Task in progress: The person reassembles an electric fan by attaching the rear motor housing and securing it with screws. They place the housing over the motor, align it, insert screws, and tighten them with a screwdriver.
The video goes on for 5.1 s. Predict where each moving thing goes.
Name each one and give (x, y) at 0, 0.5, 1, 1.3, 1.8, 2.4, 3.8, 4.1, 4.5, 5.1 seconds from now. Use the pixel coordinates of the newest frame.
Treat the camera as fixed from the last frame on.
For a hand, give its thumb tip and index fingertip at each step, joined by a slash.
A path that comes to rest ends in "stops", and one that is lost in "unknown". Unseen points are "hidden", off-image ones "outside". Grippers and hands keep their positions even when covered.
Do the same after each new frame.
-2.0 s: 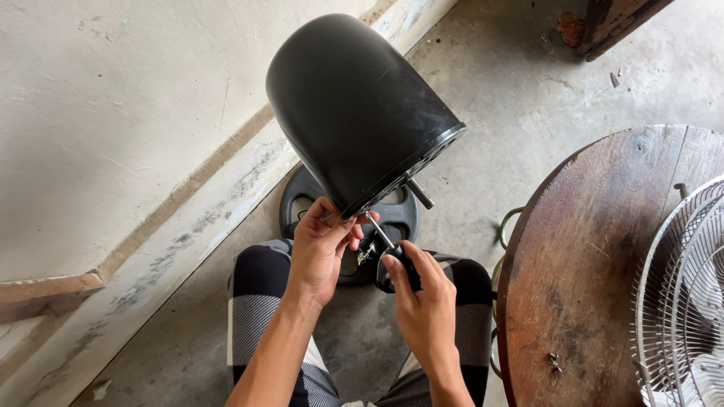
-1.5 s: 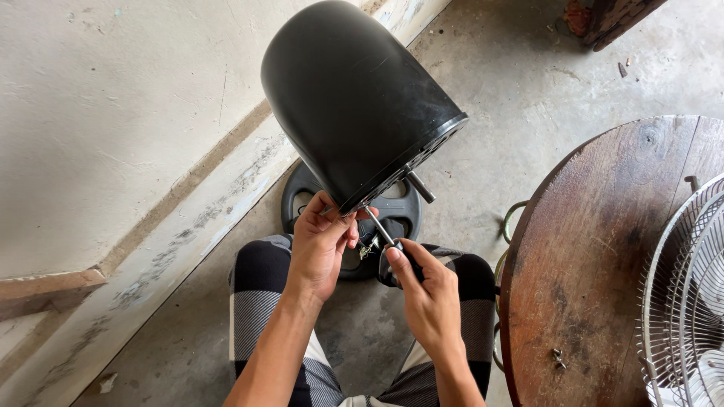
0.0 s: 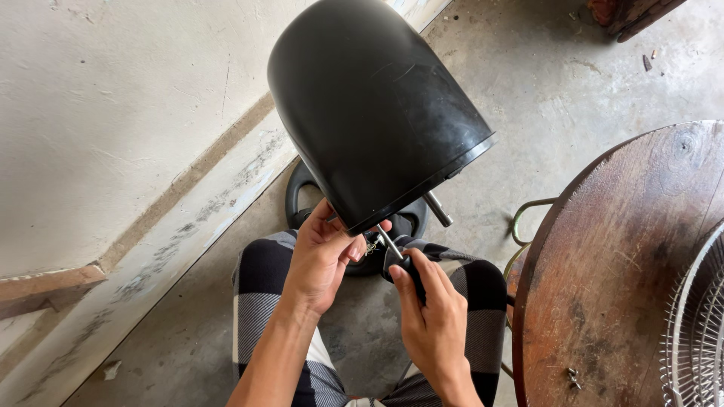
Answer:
left hand: (357, 217)/(361, 208) (362, 220)/(359, 210) (359, 215)/(359, 209) (358, 218)/(365, 209) (358, 213)/(360, 215) (358, 212)/(355, 219) (359, 219)/(344, 225) (359, 219)/(342, 226) (357, 214)/(357, 214) (358, 218)/(357, 210)
right hand: (395, 268)/(408, 249) (399, 268)/(393, 257) (407, 258)/(387, 273) (396, 271)/(405, 251) (399, 262)/(404, 249) (407, 253)/(387, 268) (398, 263)/(396, 254) (405, 259)/(387, 265) (381, 277)/(394, 254) (391, 270)/(404, 251)

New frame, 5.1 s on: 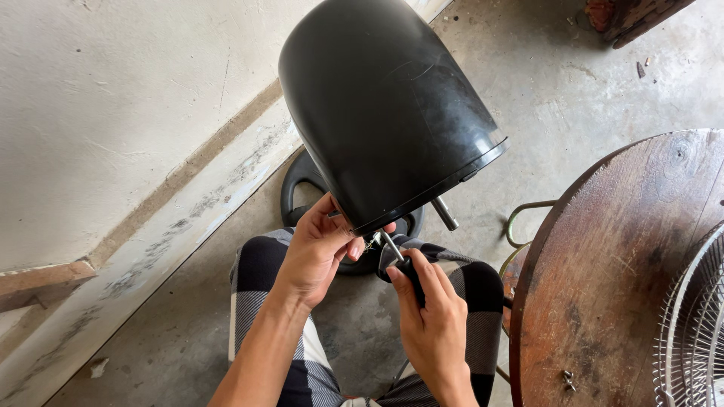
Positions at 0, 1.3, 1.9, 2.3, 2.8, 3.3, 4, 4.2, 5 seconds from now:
left hand: (361, 217)/(361, 209) (363, 221)/(362, 219) (359, 224)/(353, 218) (365, 221)/(348, 224) (367, 218)/(351, 223) (363, 218)/(362, 216) (363, 226)/(350, 221) (362, 217)/(350, 223) (359, 213)/(359, 214)
right hand: (393, 271)/(406, 251) (400, 267)/(391, 259) (399, 267)/(406, 253) (407, 265)/(399, 267) (417, 255)/(400, 279) (399, 270)/(411, 254) (407, 265)/(397, 264) (410, 259)/(392, 275) (395, 267)/(408, 249)

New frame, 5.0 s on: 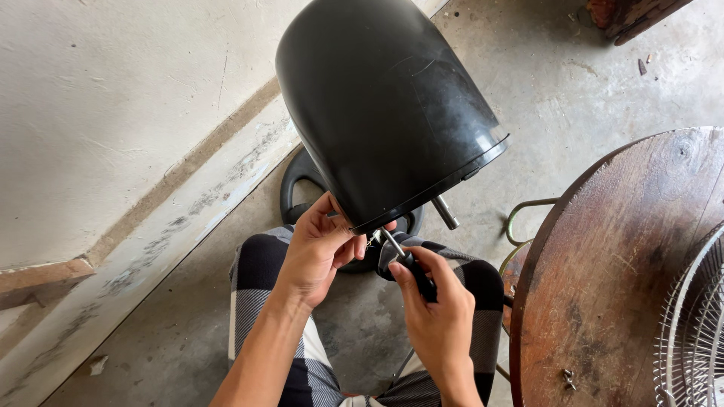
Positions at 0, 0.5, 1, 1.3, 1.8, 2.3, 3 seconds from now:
left hand: (358, 213)/(358, 214) (355, 222)/(341, 223) (361, 218)/(344, 223) (360, 219)/(364, 208) (356, 228)/(357, 212) (357, 222)/(351, 217) (363, 218)/(369, 210)
right hand: (395, 267)/(408, 249) (400, 264)/(390, 257) (413, 254)/(391, 272) (390, 271)/(401, 257) (396, 270)/(408, 248) (405, 263)/(389, 258) (388, 280)/(394, 261)

